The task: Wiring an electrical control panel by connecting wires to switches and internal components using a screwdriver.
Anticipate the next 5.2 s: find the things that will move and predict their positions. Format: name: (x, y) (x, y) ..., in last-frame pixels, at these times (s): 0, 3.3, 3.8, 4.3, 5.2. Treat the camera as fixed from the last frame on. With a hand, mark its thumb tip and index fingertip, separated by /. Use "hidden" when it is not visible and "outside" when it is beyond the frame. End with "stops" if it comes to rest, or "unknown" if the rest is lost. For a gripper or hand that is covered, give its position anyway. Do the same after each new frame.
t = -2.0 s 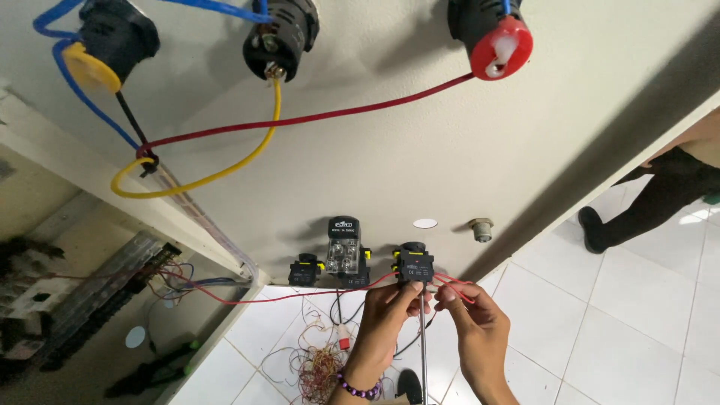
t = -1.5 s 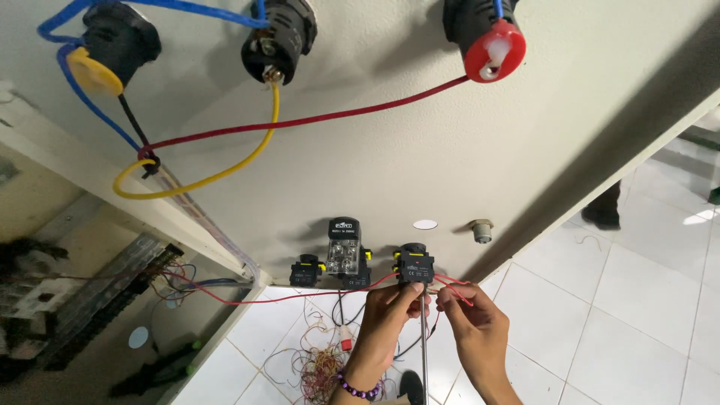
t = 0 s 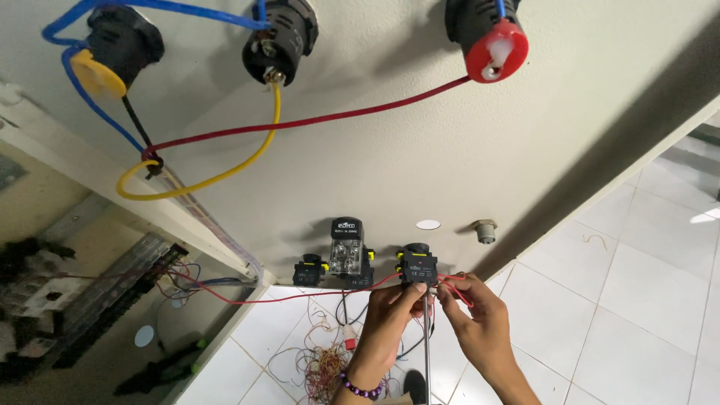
green-handled screwdriver: (428, 362) hidden (453, 376) (454, 383) (446, 381)
thin red wire: (452, 286) (452, 285) (455, 274) stops
left hand: (424, 286)/(436, 288) (425, 279)/(434, 298) (425, 270)/(437, 278) (425, 267)/(439, 269) (425, 267)/(438, 270)

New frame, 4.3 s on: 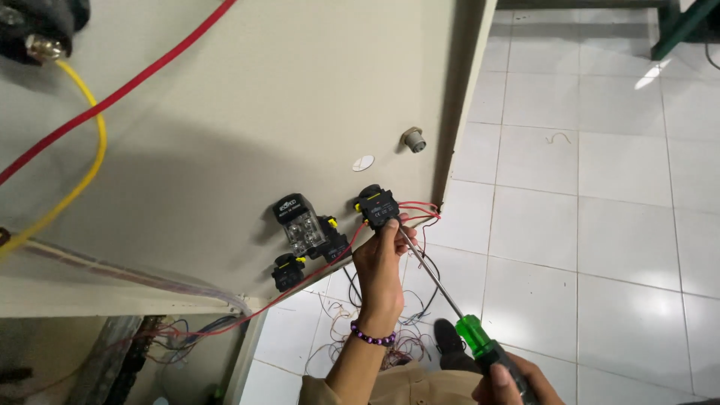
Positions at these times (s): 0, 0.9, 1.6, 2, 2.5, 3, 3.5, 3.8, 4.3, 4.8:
green-handled screwdriver: (462, 318) (454, 320) (444, 318) (456, 322) (440, 321) (442, 322) (445, 318) stops
left hand: (393, 223)/(408, 219) (394, 222)/(408, 220) (393, 226)/(408, 225) (392, 228)/(407, 226) (392, 226)/(407, 235) (393, 228)/(406, 238) (395, 229)/(408, 239) (395, 225)/(409, 228) (394, 226)/(408, 230) (393, 226)/(406, 235)
right hand: (502, 365)/(487, 359) (461, 367)/(492, 338) (445, 361)/(468, 335) (485, 330)/(452, 353) (455, 356)/(443, 351) (441, 355)/(462, 340) (446, 362)/(469, 340) (472, 343)/(451, 345) (446, 349)/(467, 343) (447, 353)/(473, 339)

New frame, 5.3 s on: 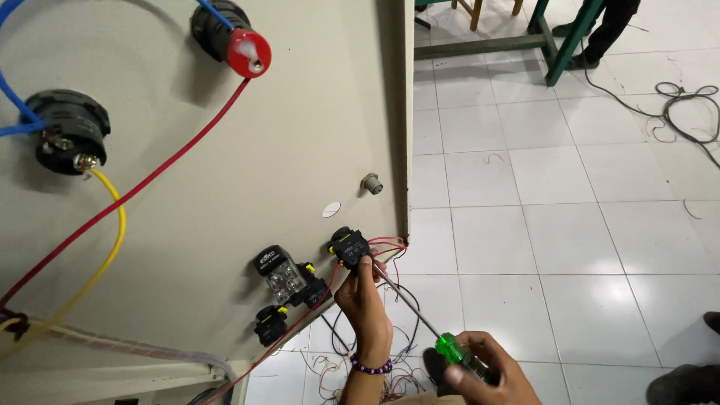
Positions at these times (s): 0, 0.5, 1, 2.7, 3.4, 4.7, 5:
green-handled screwdriver: (434, 332) (438, 336) (434, 341) hidden (433, 338) (428, 342) (425, 316)
right hand: (449, 367)/(455, 345) (465, 344)/(442, 376) (458, 352)/(443, 373) unknown

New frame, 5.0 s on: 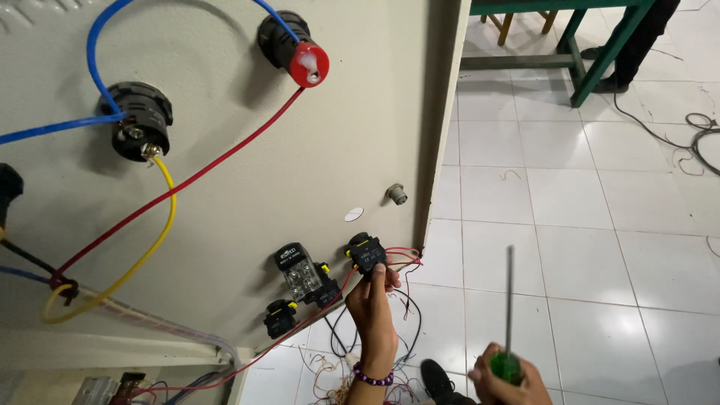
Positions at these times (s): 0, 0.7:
green-handled screwdriver: (427, 318) (424, 258)

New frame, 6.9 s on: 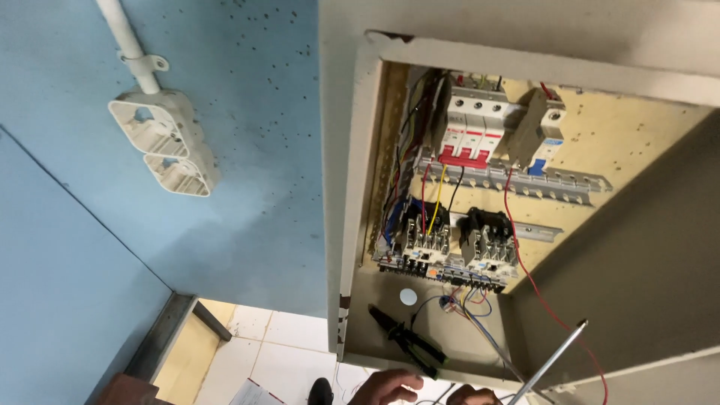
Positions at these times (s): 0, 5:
left hand: (410, 396)/(420, 388) (411, 235)/(409, 215)

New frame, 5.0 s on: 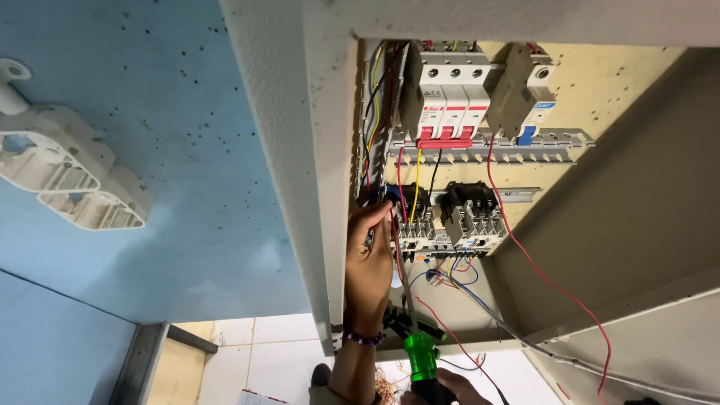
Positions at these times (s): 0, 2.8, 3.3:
green-handled screwdriver: (414, 328) hidden (407, 309)

